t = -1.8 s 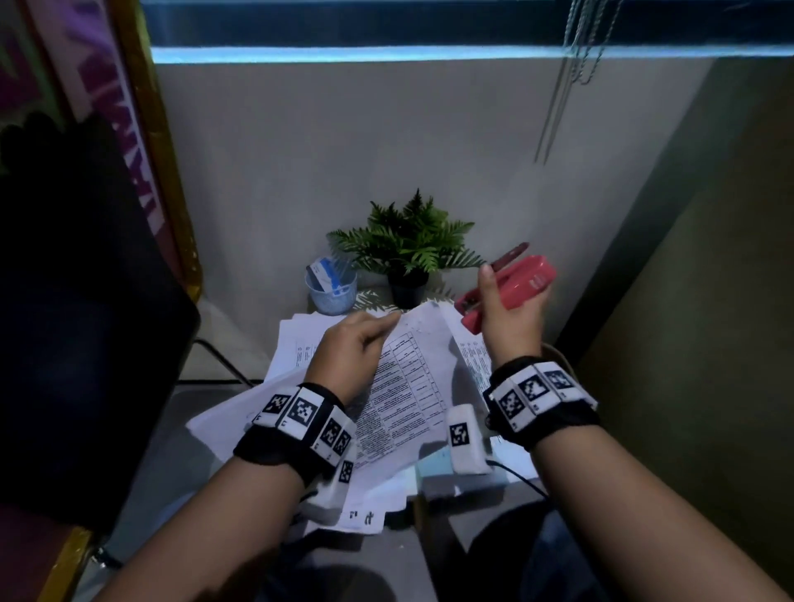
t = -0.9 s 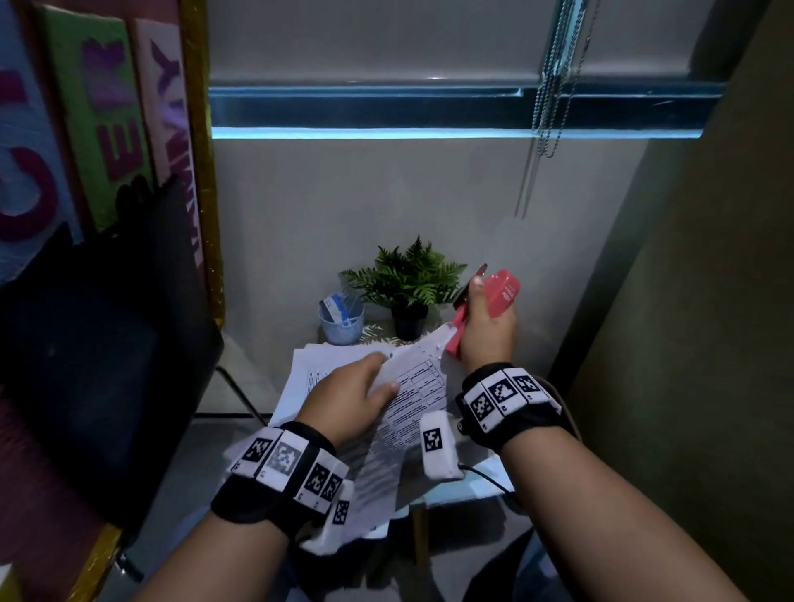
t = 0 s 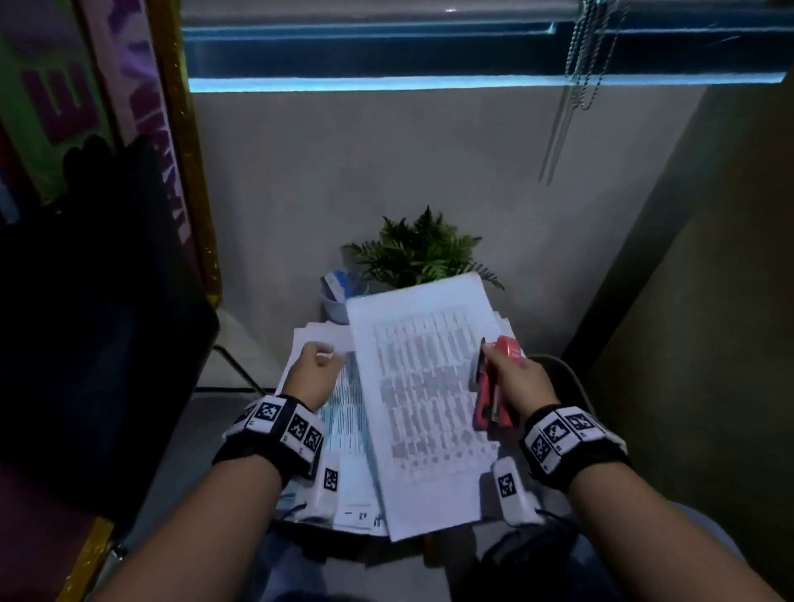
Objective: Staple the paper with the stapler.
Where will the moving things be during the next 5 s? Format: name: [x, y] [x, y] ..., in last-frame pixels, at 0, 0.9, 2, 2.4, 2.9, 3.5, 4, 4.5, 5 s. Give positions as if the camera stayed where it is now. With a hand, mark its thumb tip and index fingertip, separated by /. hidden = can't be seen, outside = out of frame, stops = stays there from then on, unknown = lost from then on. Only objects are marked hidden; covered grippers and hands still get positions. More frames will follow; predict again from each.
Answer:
red stapler: [494, 382] [509, 381] [495, 355] [474, 385] [423, 378] [413, 371] [412, 370] [412, 370] [395, 392]
set of printed sheets: [428, 403] [455, 346] stops
set of printed sheets: [345, 428] [351, 401] [419, 422] [424, 458] [418, 464] [417, 458] [416, 458] [421, 461] [408, 477]
left hand: [341, 351]/[334, 354] [305, 382]/[293, 382] [347, 366]/[327, 340] [360, 402]/[354, 395] [393, 398]/[391, 376] [397, 399]/[397, 373] [397, 399]/[398, 372] [383, 409]/[390, 381] [363, 418]/[364, 390]
right hand: [484, 344]/[482, 368] [496, 354]/[513, 372] [475, 299]/[463, 329] [448, 362]/[468, 371] [417, 383]/[435, 379] [410, 376]/[424, 370] [408, 375]/[424, 370] [409, 376]/[424, 369] [392, 400]/[405, 390]

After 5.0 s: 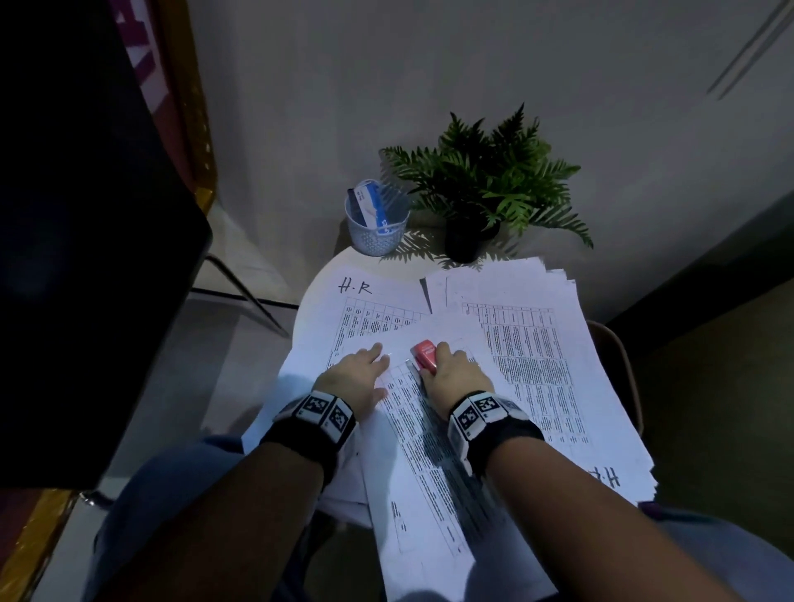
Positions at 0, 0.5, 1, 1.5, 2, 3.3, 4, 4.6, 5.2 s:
red stapler: [427, 356] [410, 350] [412, 347] [434, 354] [531, 345] hidden hidden hidden [626, 439]
set of printed sheets: [434, 465] [431, 461] [433, 464] [445, 458] [454, 449] [480, 490] [489, 477] [489, 481] [484, 511]
left hand: [387, 384]/[390, 348] [386, 386]/[389, 350] [387, 386]/[390, 349] [388, 371]/[385, 348] [379, 349]/[372, 331] [467, 352]/[460, 340] [478, 346]/[467, 348] [482, 343]/[465, 375] [478, 364]/[452, 394]
right hand: [424, 366]/[439, 354] [403, 358]/[422, 350] [406, 356]/[424, 348] [428, 363]/[443, 352] [509, 338]/[531, 335] [494, 368]/[497, 369] [507, 363]/[508, 373] [495, 360]/[499, 376] [497, 362]/[497, 369]

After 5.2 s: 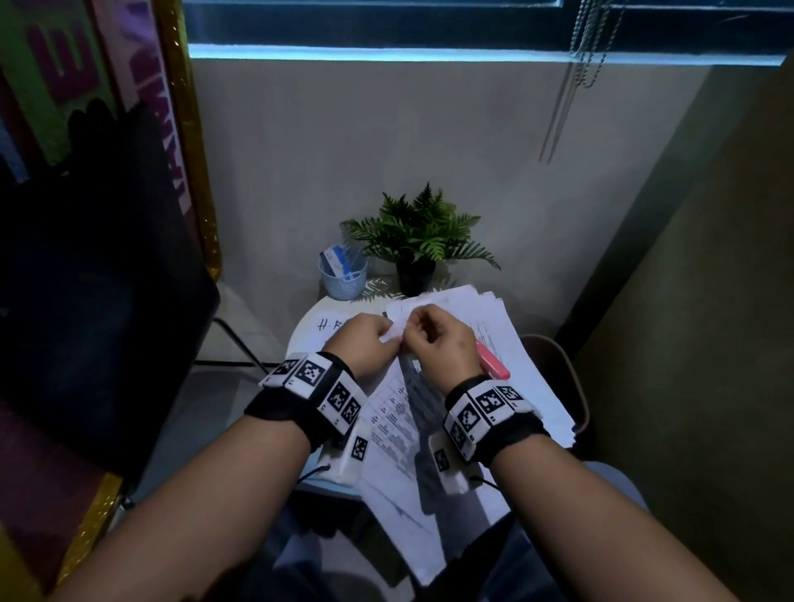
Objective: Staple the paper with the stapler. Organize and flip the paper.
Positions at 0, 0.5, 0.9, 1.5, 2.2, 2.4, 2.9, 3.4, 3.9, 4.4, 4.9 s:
set of printed sheets: [416, 428] [435, 396] [441, 383] [425, 365] [422, 368] [422, 368] [414, 384] [423, 381] [427, 354] [411, 309] [396, 329]
left hand: [401, 334]/[385, 353] [380, 311]/[381, 317] [396, 305]/[396, 309] [376, 339]/[383, 324] [375, 343]/[383, 323] [376, 341]/[384, 322] [379, 336]/[388, 317] [359, 323]/[363, 310] [374, 286]/[379, 272] [352, 279]/[319, 254] [348, 308]/[330, 300]
right hand: [409, 329]/[408, 330] [573, 289]/[566, 299] [502, 280]/[508, 276] [452, 284]/[472, 268] [381, 340]/[388, 347] [386, 341]/[394, 356] [402, 329]/[400, 348] [552, 295]/[558, 303] [493, 308]/[497, 275] [467, 272]/[473, 254] [439, 301]/[458, 279]

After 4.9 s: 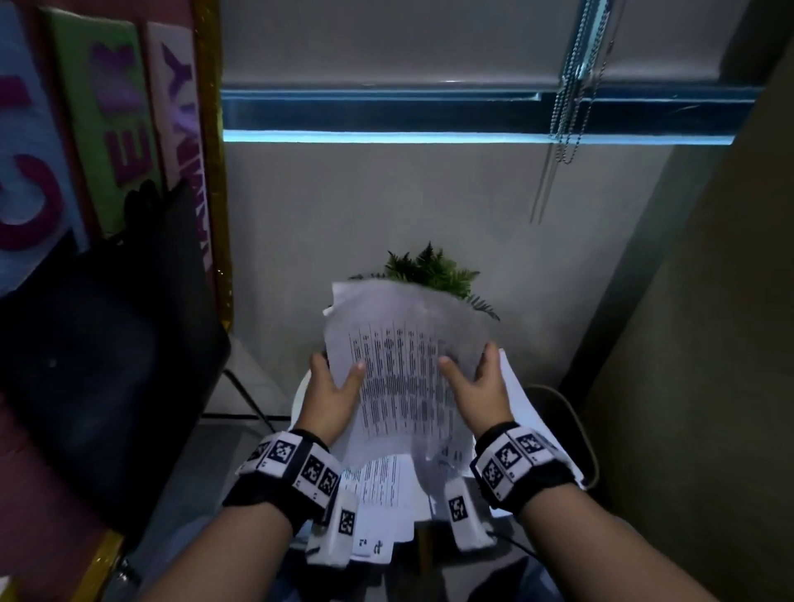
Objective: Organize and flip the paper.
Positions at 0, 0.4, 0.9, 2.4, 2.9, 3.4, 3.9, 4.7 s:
set of printed sheets: [403, 379] [407, 375] [409, 377] [399, 372] [390, 384] [388, 367] [387, 399] [400, 420]
left hand: [358, 359]/[340, 351] [354, 369]/[341, 360] [353, 372]/[347, 367] [314, 371]/[317, 354] [305, 381]/[300, 372] [308, 362]/[303, 350] [307, 373]/[305, 375] [313, 404]/[320, 391]
right hand: [443, 352]/[460, 331] [459, 357]/[470, 338] [460, 361]/[469, 341] [474, 354]/[481, 344] [474, 371]/[465, 367] [482, 364]/[476, 349] [467, 368]/[479, 376] [476, 383]/[476, 380]

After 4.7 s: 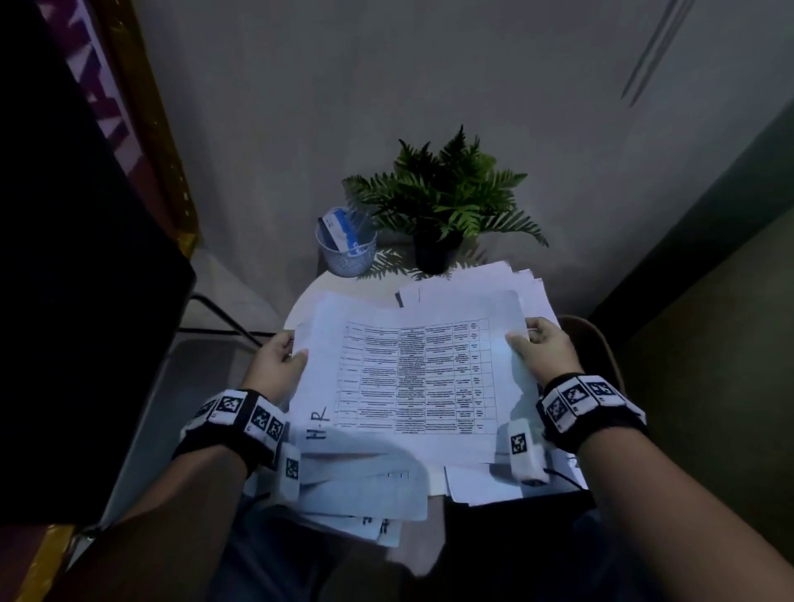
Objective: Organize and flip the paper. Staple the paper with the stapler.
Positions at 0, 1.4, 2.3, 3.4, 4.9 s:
red stapler: [536, 387] [536, 387] [508, 350] [538, 295] [525, 376]
set of printed sheets: [412, 376] [392, 328] [383, 382] [407, 441] [424, 359]
left hand: [302, 353]/[310, 337] [283, 317]/[267, 296] [385, 316]/[404, 285] [403, 376]/[451, 338] [343, 305]/[341, 302]
right hand: [511, 333]/[512, 329] [504, 295]/[500, 290] [496, 368]/[520, 352] [579, 256]/[557, 265] [522, 336]/[500, 360]

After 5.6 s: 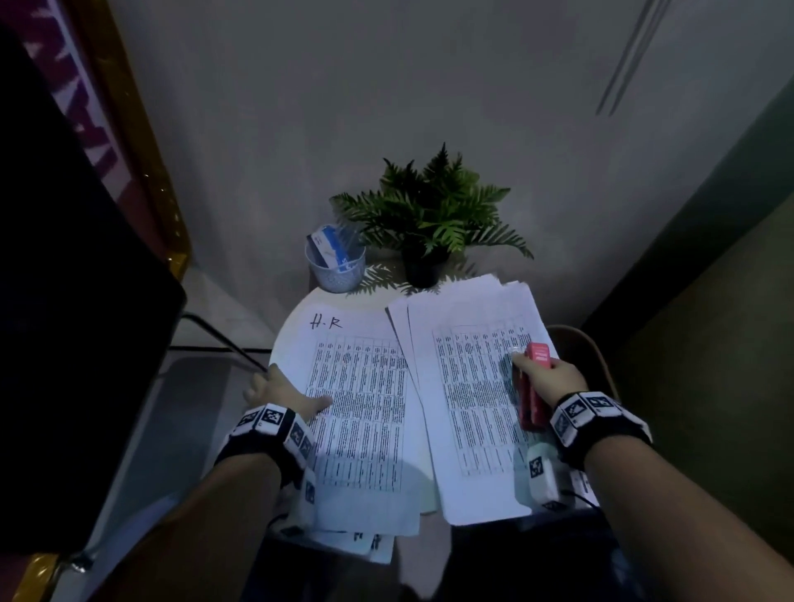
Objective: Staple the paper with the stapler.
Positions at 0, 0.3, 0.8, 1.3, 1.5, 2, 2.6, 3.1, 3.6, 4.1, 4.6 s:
red stapler: [535, 385] [531, 380] [481, 396] [513, 406] [514, 428] [446, 374] [415, 360] [412, 358] [411, 357] [415, 356] [411, 366]
printed sheets headed H.R: [357, 410] [353, 407] [334, 358] [397, 382] [415, 429] [422, 469] [426, 479] [428, 478] [428, 478] [429, 475] [435, 473]
left hand: [328, 400]/[273, 373] [289, 384]/[273, 380] [259, 365]/[249, 345] [319, 394]/[278, 354] [349, 418]/[303, 359] [380, 404]/[381, 365] [394, 411]/[396, 371] [396, 410]/[397, 368] [396, 411]/[398, 367] [396, 411]/[398, 367] [362, 418]/[358, 376]
right hand: [510, 351]/[519, 371] [509, 345]/[526, 366] [462, 357]/[466, 380] [487, 359]/[484, 381] [487, 380]/[494, 407] [438, 391]/[458, 371] [421, 374]/[427, 353] [411, 366]/[424, 353] [409, 362]/[422, 350] [410, 362]/[425, 351] [407, 375]/[420, 359]

